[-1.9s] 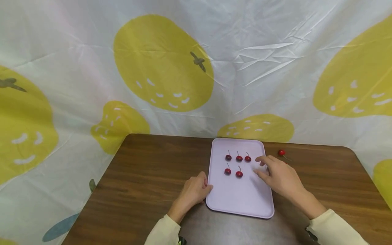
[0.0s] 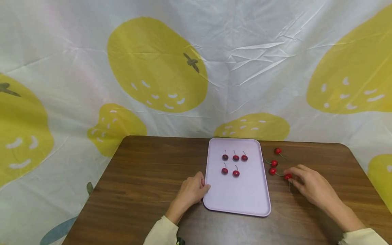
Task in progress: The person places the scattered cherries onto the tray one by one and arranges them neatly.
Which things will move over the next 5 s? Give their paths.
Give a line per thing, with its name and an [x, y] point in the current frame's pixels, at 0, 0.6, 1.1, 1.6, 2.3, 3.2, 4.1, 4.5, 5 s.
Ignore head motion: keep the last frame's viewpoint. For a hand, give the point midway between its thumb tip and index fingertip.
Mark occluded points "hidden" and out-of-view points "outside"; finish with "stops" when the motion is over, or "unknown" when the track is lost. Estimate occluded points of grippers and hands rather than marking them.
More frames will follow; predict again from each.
red cherry: [288, 177] [275, 172] [258, 166] [255, 167] [252, 169] hidden hidden [245, 175] [245, 175]
right hand: [283, 174] [269, 170] [255, 164] [252, 165] [250, 168] [248, 170] [247, 171] [252, 165] [272, 151]

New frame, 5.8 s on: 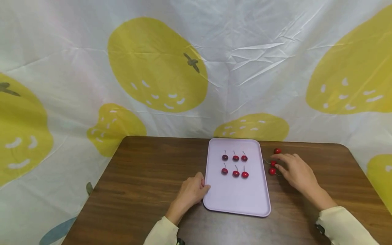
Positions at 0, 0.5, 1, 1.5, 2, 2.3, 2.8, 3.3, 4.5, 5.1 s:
red cherry: [273, 163] [274, 165] [276, 165] [276, 165] [267, 161] [251, 163] [231, 175] [225, 183] stops
right hand: [271, 159] [271, 162] [273, 163] [273, 163] [264, 161] [249, 163] [230, 174] [225, 181] [223, 180] [252, 165]

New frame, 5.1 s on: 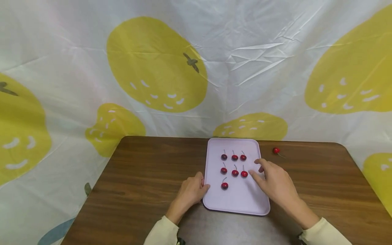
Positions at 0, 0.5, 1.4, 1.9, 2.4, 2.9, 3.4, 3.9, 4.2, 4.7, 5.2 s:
red cherry: hidden hidden [272, 169] [272, 167] [252, 172] [239, 186] [236, 187] stops
right hand: [251, 165] [269, 163] [267, 167] [267, 165] [250, 169] [238, 184] [235, 185] [233, 185] [234, 184] [245, 165] [271, 148]

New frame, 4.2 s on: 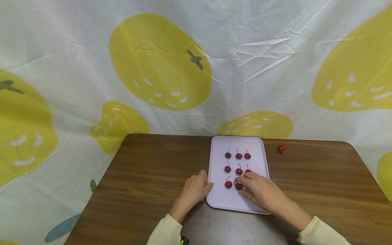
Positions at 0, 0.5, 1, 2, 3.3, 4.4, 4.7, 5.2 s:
red cherry: [281, 149] [281, 149] [281, 149] [281, 150] [275, 149] [251, 182] [250, 185] [249, 186]
right hand: [238, 183] [249, 164] [276, 147] [277, 146] [272, 149] [250, 179] [248, 183] [248, 184]

